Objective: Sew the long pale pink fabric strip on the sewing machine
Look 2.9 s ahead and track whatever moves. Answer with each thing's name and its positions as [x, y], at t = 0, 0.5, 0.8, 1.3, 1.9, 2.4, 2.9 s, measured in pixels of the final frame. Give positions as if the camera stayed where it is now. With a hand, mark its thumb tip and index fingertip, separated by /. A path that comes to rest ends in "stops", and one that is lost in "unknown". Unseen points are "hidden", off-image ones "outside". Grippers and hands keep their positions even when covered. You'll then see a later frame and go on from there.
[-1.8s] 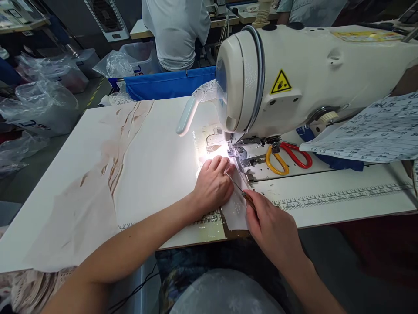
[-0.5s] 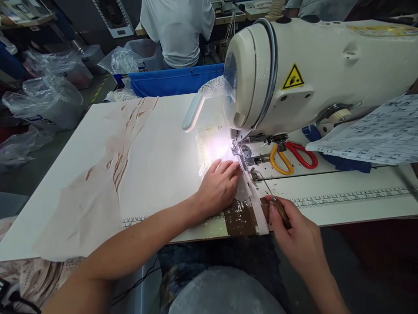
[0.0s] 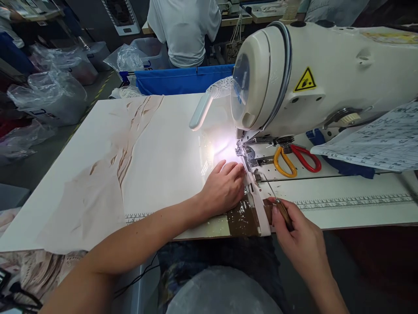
wooden-handled awl: [278, 201] [278, 204] [274, 199] [247, 195] [242, 197] [238, 199] [241, 200]
pale pink fabric piece: [226, 155] [225, 150] [223, 148] [222, 143] [223, 141] [209, 144] [214, 139]
pale pink fabric piece: [90, 202] [90, 202] [90, 202] [90, 202] [90, 202] [90, 202] [99, 207]
left hand: [243, 184]/[244, 176] [244, 185]/[244, 174] [241, 180]/[239, 172] [235, 177]/[235, 173] [232, 170]/[234, 166] [216, 180]/[222, 179] [80, 207]/[91, 208]
right hand: [274, 209]/[267, 201] [273, 210]/[268, 201] [269, 205]/[265, 194] [242, 189]/[237, 183] [240, 185]/[238, 176] [236, 204]/[234, 186] [237, 209]/[237, 187]

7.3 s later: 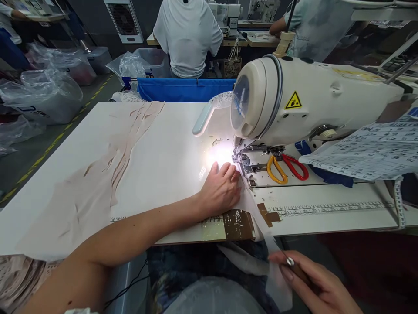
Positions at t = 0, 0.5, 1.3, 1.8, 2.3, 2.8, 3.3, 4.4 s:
wooden-handled awl: [291, 263] [276, 238] [262, 224] [264, 222] [269, 239] [277, 240] [315, 251] [253, 180]
pale pink fabric piece: [252, 208] [257, 214] [247, 218] [245, 211] [247, 208] [251, 207] [264, 228] [251, 204]
left hand: [242, 187]/[236, 176] [241, 186]/[238, 177] [234, 180]/[233, 175] [236, 176]/[236, 170] [237, 183]/[237, 176] [237, 182]/[238, 174] [235, 172]/[235, 173] [242, 159]/[237, 167]
right hand: [280, 268]/[267, 259] [269, 242]/[256, 235] [254, 228]/[244, 221] [256, 226]/[245, 217] [262, 243]/[253, 238] [271, 245]/[262, 236] [288, 248]/[275, 235] [259, 185]/[250, 177]

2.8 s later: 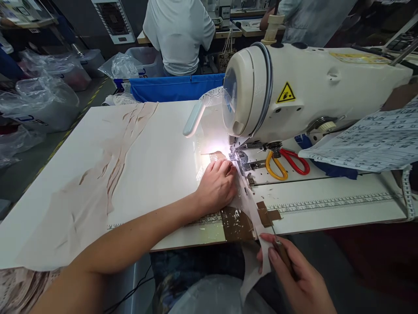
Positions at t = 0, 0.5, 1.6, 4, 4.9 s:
wooden-handled awl: [277, 241] [315, 257] [250, 179] [277, 249] [271, 215]
pale pink fabric piece: [250, 208] [262, 231] [249, 204] [261, 235] [247, 226]
left hand: [234, 182]/[235, 174] [232, 171]/[232, 172] [238, 158]/[233, 167] [233, 180]/[238, 171] [229, 170]/[235, 170]
right hand: [271, 247]/[262, 237] [286, 254]/[273, 240] [256, 184]/[247, 175] [273, 253]/[269, 250] [264, 220]/[257, 215]

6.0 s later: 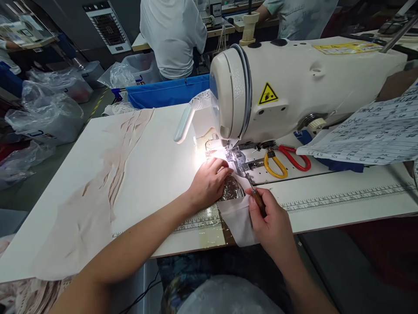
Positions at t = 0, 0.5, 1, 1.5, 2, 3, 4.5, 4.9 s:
wooden-handled awl: [253, 191] [253, 188] [229, 216] [248, 182] [246, 181] [247, 181] [244, 179] [244, 177]
pale pink fabric piece: [238, 214] [237, 211] [221, 225] [234, 200] [234, 197] [233, 197] [231, 197] [231, 193]
left hand: [225, 173]/[232, 172] [226, 174]/[228, 170] [228, 168]/[227, 169] [229, 163]/[229, 168] [230, 162]/[229, 167] [231, 162]/[229, 168] [227, 163]/[228, 166] [226, 163]/[227, 166]
right hand: [250, 197]/[246, 196] [249, 193]/[244, 191] [234, 223]/[219, 212] [253, 191]/[247, 184] [249, 186]/[243, 181] [250, 186]/[242, 182] [247, 184]/[240, 180] [246, 182]/[241, 179]

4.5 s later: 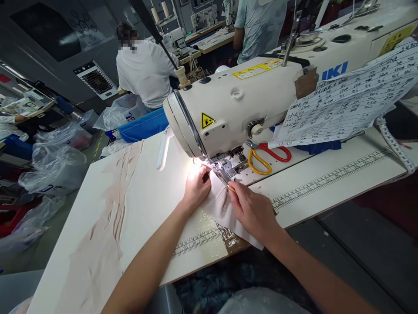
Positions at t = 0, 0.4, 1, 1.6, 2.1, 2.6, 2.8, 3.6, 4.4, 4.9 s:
wooden-handled awl: [229, 186] [229, 184] [260, 233] [251, 225] [246, 219] [239, 214] [237, 214] [230, 212] [253, 204] [253, 205]
pale pink fabric piece: [222, 206] [221, 202] [239, 230] [234, 226] [234, 225] [233, 228] [232, 228] [221, 216] [230, 205] [202, 177]
left hand: [212, 174]/[214, 177] [211, 175]/[213, 178] [216, 188]/[221, 184] [217, 193]/[222, 182] [219, 194]/[221, 180] [221, 199]/[224, 185] [222, 201]/[224, 190] [210, 190]/[215, 181] [223, 199]/[224, 187] [221, 200]/[224, 188]
right hand: [231, 190]/[227, 187] [231, 188]/[228, 186] [264, 241]/[258, 235] [258, 234]/[249, 225] [252, 225]/[245, 220] [245, 220]/[240, 216] [243, 219]/[238, 216] [236, 217]/[232, 215] [251, 212]/[249, 210] [252, 213]/[250, 211]

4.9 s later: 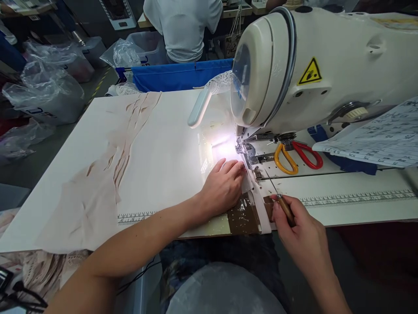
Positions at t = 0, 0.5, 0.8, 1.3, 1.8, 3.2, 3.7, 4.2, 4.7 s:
wooden-handled awl: [280, 197] [280, 198] [283, 200] [257, 199] [245, 192] [269, 217] [267, 219] [263, 253] [228, 239]
pale pink fabric piece: [227, 152] [225, 150] [224, 147] [222, 140] [222, 138] [217, 132] stops
long narrow pale pink strip: [264, 218] [264, 218] [264, 218] [264, 218] [264, 218] [264, 218] [264, 218] [229, 254] [183, 303]
left hand: [242, 182]/[245, 171] [243, 183]/[245, 174] [242, 181]/[242, 174] [238, 173]/[236, 172] [234, 172]/[234, 173] [161, 261]/[169, 256] [234, 231]/[234, 222] unknown
right hand: [277, 205]/[272, 202] [275, 205]/[270, 202] [275, 206]/[273, 198] [252, 200]/[245, 193] [241, 188]/[238, 182] [257, 225]/[257, 217] [255, 225]/[254, 221] [243, 250]/[237, 246] [229, 242]/[224, 241]

